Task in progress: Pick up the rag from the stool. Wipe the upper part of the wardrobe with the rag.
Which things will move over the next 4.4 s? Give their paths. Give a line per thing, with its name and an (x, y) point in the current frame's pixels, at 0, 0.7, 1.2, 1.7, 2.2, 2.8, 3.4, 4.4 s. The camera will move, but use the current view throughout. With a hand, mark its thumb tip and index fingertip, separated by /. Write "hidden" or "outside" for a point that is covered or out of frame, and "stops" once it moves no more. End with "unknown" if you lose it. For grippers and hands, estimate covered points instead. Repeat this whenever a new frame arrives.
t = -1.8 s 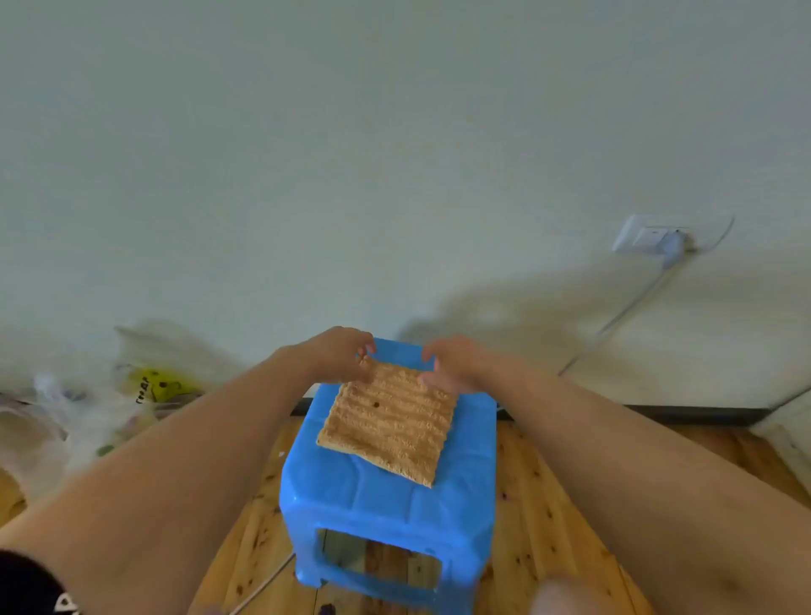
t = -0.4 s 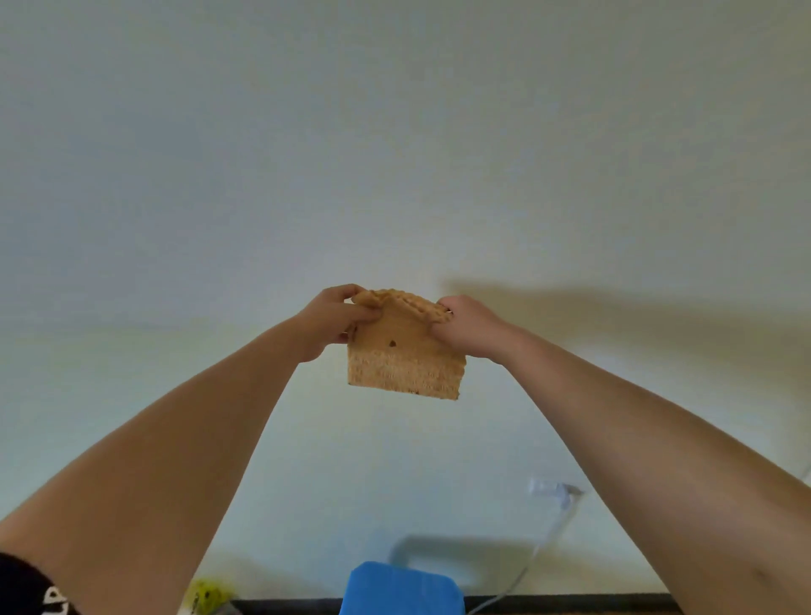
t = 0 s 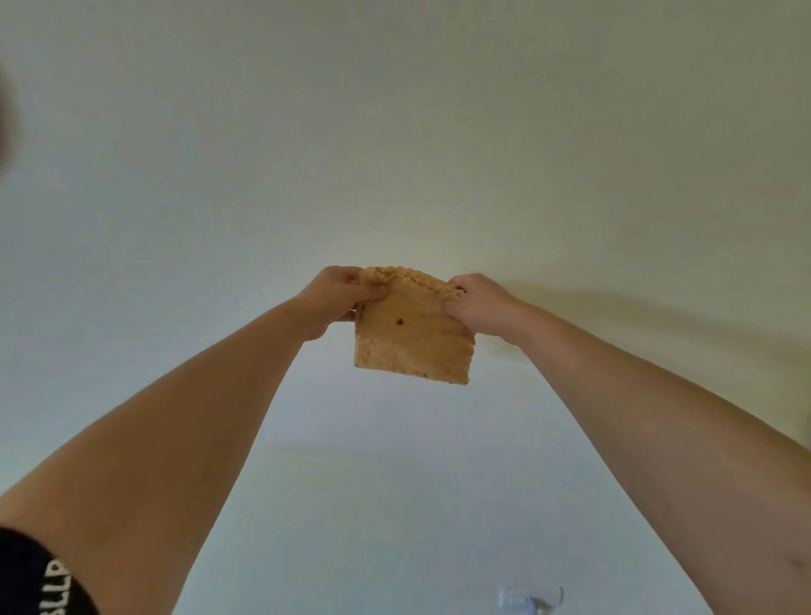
tan ribbed rag: (413, 328) (542, 298) (747, 324) outside outside outside hidden hidden
left hand: (388, 291)/(387, 286) (562, 227)/(553, 224) (805, 253)/(784, 259) outside outside outside outside unknown
right hand: (433, 306)/(443, 311) (579, 259)/(584, 241) (777, 268)/(778, 236) outside outside unknown

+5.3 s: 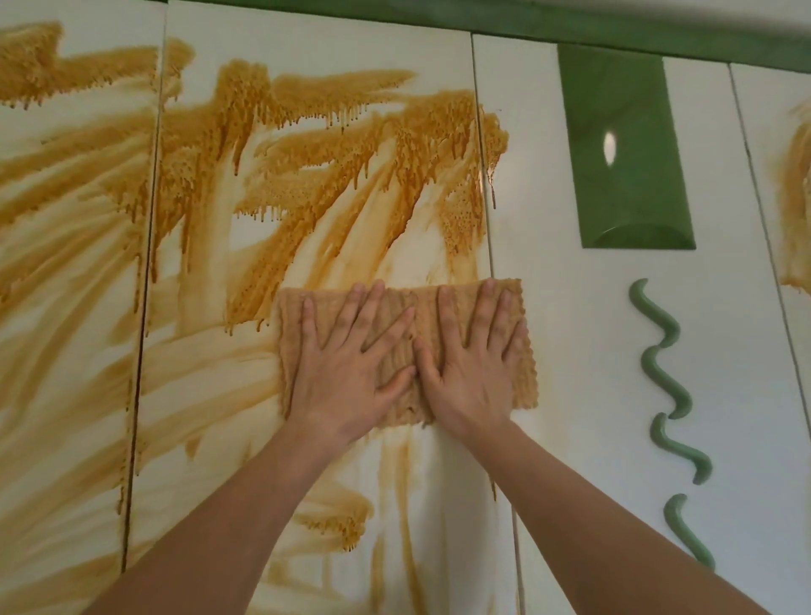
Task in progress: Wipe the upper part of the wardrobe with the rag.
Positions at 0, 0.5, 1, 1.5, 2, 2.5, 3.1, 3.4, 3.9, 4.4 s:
tan ribbed rag: (408, 353) (410, 196) (363, 104) (253, 139) (226, 279) (257, 479) (411, 473) (414, 303) (364, 96) (224, 138)
left hand: (412, 366)/(406, 305) (414, 199)/(410, 143) (353, 84)/(356, 40) (240, 129)/(234, 78) (214, 282)/(211, 228) (252, 491)/(253, 425) (419, 496)/(422, 423) (421, 313)/(422, 254) (366, 94)/(357, 42) (211, 133)/(200, 79)
right hand: (425, 339)/(453, 289) (421, 179)/(448, 135) (369, 80)/(394, 41) (253, 123)/(269, 76) (231, 269)/(244, 220) (269, 474)/(287, 408) (438, 463)/(476, 411) (436, 296)/(468, 248) (374, 79)/(395, 36) (227, 125)/(245, 77)

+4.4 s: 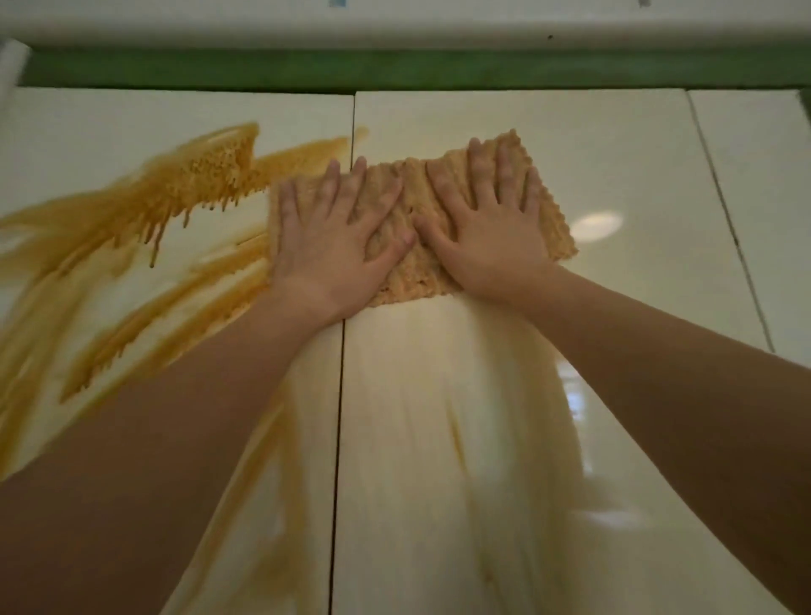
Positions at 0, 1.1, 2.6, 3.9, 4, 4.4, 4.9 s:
tan ribbed rag: (413, 230) outside (385, 226) outside outside outside (646, 462)
left hand: (412, 228)/(396, 169) outside (373, 226)/(360, 166) outside outside outside (643, 483)/(612, 388)
right hand: (421, 215)/(436, 162) outside (392, 211)/(418, 155) outside outside outside (663, 478)/(676, 388)

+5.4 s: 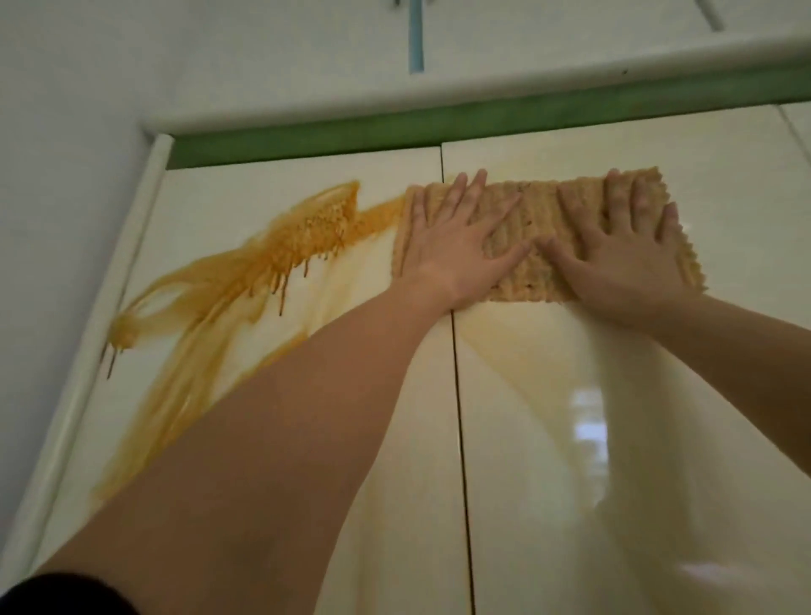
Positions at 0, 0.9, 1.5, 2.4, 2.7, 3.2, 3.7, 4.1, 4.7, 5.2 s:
tan ribbed rag: (541, 240) (207, 346) outside (362, 346) (273, 254) (157, 464) outside outside (369, 438) (239, 313)
left hand: (530, 241)/(515, 189) (182, 356)/(181, 299) outside (356, 360)/(352, 289) (264, 266)/(259, 210) (139, 493)/(139, 414) outside outside (349, 446)/(343, 369) (215, 317)/(205, 259)
right hand: (544, 235)/(571, 185) (193, 349)/(227, 287) outside (372, 330)/(411, 270) (276, 237)/(309, 187) (155, 458)/(186, 382) outside outside (389, 431)/(424, 359) (243, 302)/(277, 246)

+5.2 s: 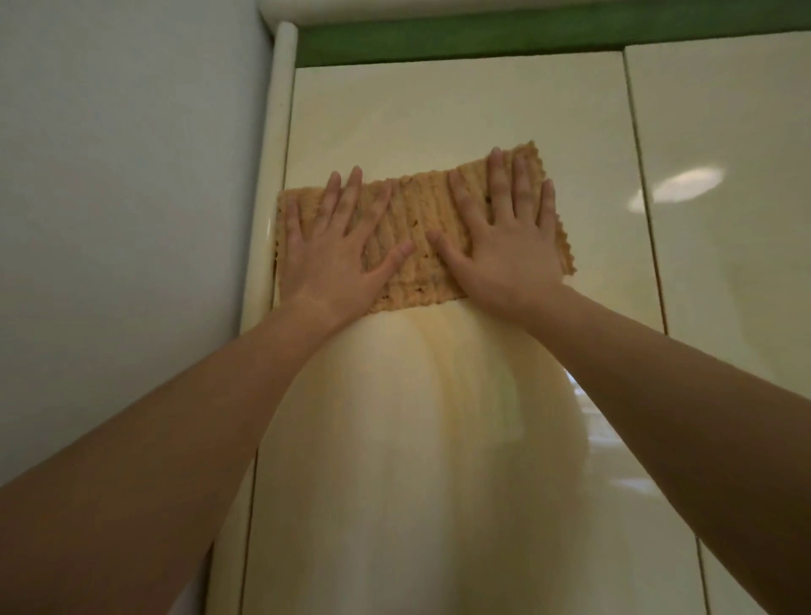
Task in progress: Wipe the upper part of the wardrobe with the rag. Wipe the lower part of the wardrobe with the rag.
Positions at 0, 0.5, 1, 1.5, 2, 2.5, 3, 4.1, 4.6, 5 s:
tan ribbed rag: (422, 238) (387, 476) (473, 579) (544, 395) outside outside outside (607, 366) outside (778, 200)
left hand: (406, 241)/(383, 178) (364, 490)/(340, 414) (456, 585)/(429, 498) (482, 381)/(444, 344) outside outside outside (688, 173)/(720, 178) (661, 148)/(696, 152) (734, 108)/(766, 109)
right hand: (436, 226)/(460, 166) (405, 482)/(421, 407) (492, 562)/(497, 479) (569, 369)/(569, 279) outside outside outside (554, 396)/(523, 346) outside (745, 202)/(706, 152)

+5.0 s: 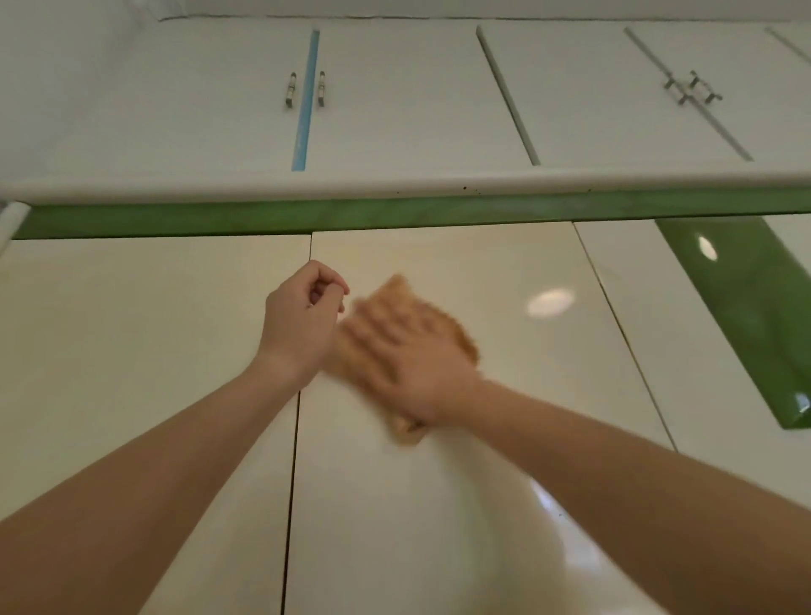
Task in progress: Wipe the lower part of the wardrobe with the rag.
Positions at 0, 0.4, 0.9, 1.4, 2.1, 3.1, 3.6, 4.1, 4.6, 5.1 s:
tan ribbed rag: (403, 358) (535, 276) (202, 394) (13, 346) (6, 409) outside outside outside outside outside
left hand: (330, 292)/(347, 294) (272, 299)/(292, 303) (87, 318)/(103, 323) outside outside outside outside (63, 550)/(52, 564) (288, 565)/(298, 576) outside
right hand: (362, 364)/(352, 317) (493, 247)/(519, 227) (157, 411)/(159, 356) outside outside outside outside/(84, 590) outside outside outside

